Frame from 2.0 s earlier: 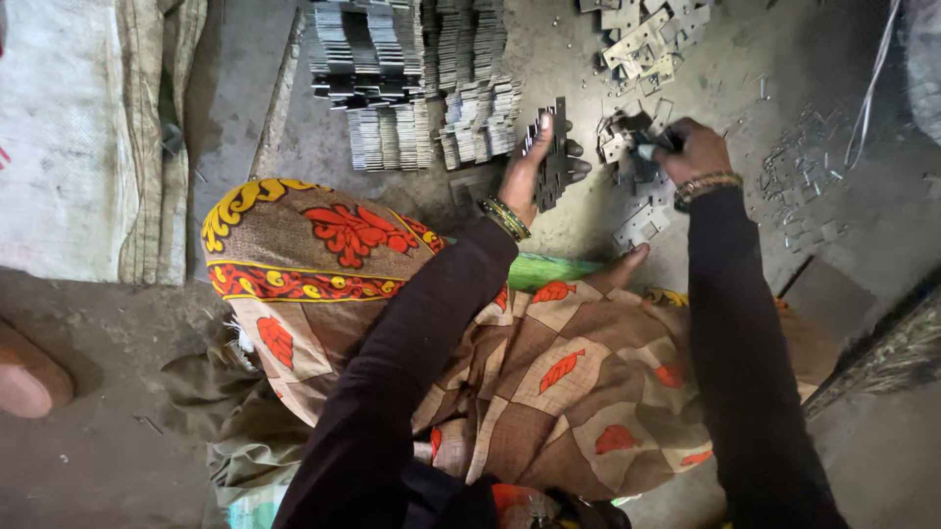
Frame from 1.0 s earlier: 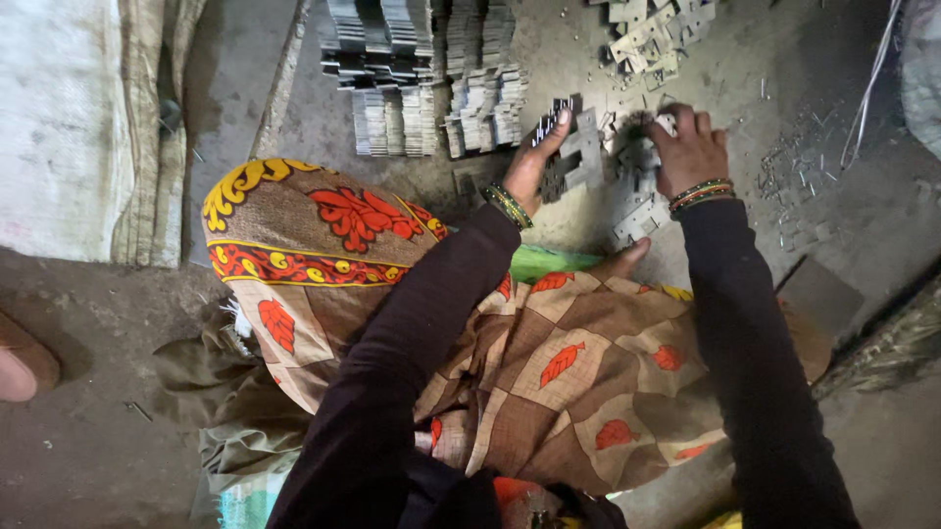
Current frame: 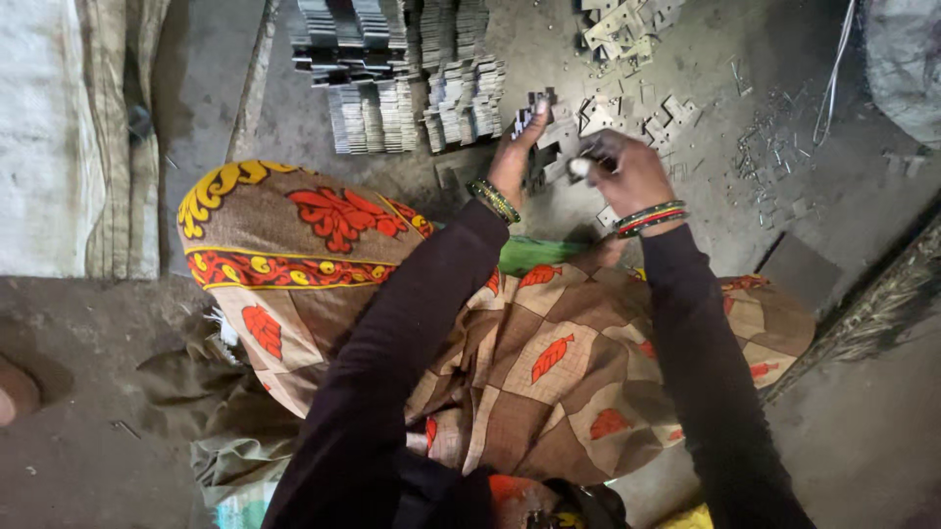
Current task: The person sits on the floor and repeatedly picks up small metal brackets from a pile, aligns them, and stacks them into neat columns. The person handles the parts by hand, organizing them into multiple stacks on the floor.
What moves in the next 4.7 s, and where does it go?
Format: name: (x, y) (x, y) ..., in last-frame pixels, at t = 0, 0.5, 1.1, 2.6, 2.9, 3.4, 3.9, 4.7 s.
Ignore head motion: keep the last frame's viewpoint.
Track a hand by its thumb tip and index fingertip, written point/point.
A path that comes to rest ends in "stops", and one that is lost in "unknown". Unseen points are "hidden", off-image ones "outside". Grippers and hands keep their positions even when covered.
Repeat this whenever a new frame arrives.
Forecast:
flat metal bracket: (600, 115) (600, 115) (600, 115) (600, 115) (600, 115) (621, 120) hidden hidden
flat metal bracket: (612, 216) (612, 216) (612, 216) (612, 216) (612, 216) (612, 216) (617, 208) (572, 107)
left hand: (538, 108)/(548, 104) (535, 101)/(575, 113) (548, 110)/(563, 114) (544, 105)/(553, 100) (552, 109)/(556, 98) (552, 111)/(562, 108) (554, 119)/(549, 105) (546, 102)/(573, 109)
right hand: (590, 163)/(593, 143) (669, 144)/(711, 107) (657, 130)/(700, 114) (616, 151)/(639, 116) (633, 140)/(636, 123) (647, 132)/(665, 112) (632, 219)/(613, 195) (612, 97)/(609, 62)

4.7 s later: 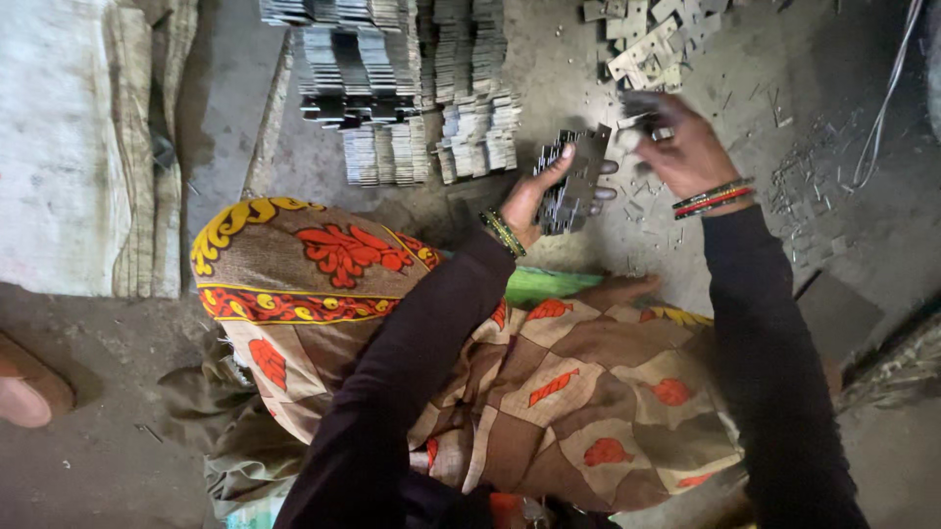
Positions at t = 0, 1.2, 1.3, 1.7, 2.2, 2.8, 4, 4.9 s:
bunch of notched metal brackets: (570, 179) (563, 155) (557, 159) (566, 160) (559, 163) (561, 165) (553, 173) (576, 182)
flat metal bracket: hidden hidden hidden (673, 107) (658, 105) (577, 155) hidden hidden
flat metal bracket: hidden hidden hidden hidden hidden (690, 179) (597, 165) hidden
left hand: (564, 151)/(594, 154) (563, 151)/(551, 131) (563, 149)/(554, 130) (564, 147)/(577, 132) (561, 147)/(563, 133) (566, 157)/(550, 136) (555, 156)/(557, 137) (565, 152)/(589, 146)
right hand: (634, 145)/(633, 109) (667, 30)/outside (657, 29)/outside (669, 179)/(659, 141) (673, 123)/(681, 108) (715, 176)/(710, 151) (670, 198)/(683, 164) (676, 195)/(706, 179)

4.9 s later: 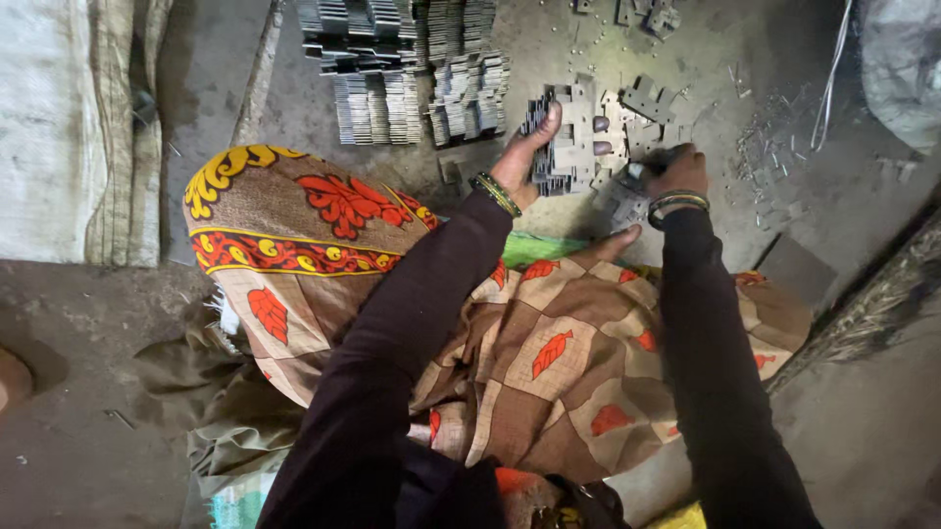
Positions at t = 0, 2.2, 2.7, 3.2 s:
bunch of notched metal brackets: (559, 138) (537, 128) (541, 126) (549, 156)
flat metal bracket: hidden (642, 148) (647, 145) (583, 130)
left hand: (550, 104)/(569, 106) (541, 112)/(538, 98) (547, 109)/(558, 104) (549, 115)/(574, 128)
right hand: (645, 162)/(671, 147) (744, 117)/(755, 121) (671, 166)/(679, 147) (604, 147)/(651, 103)

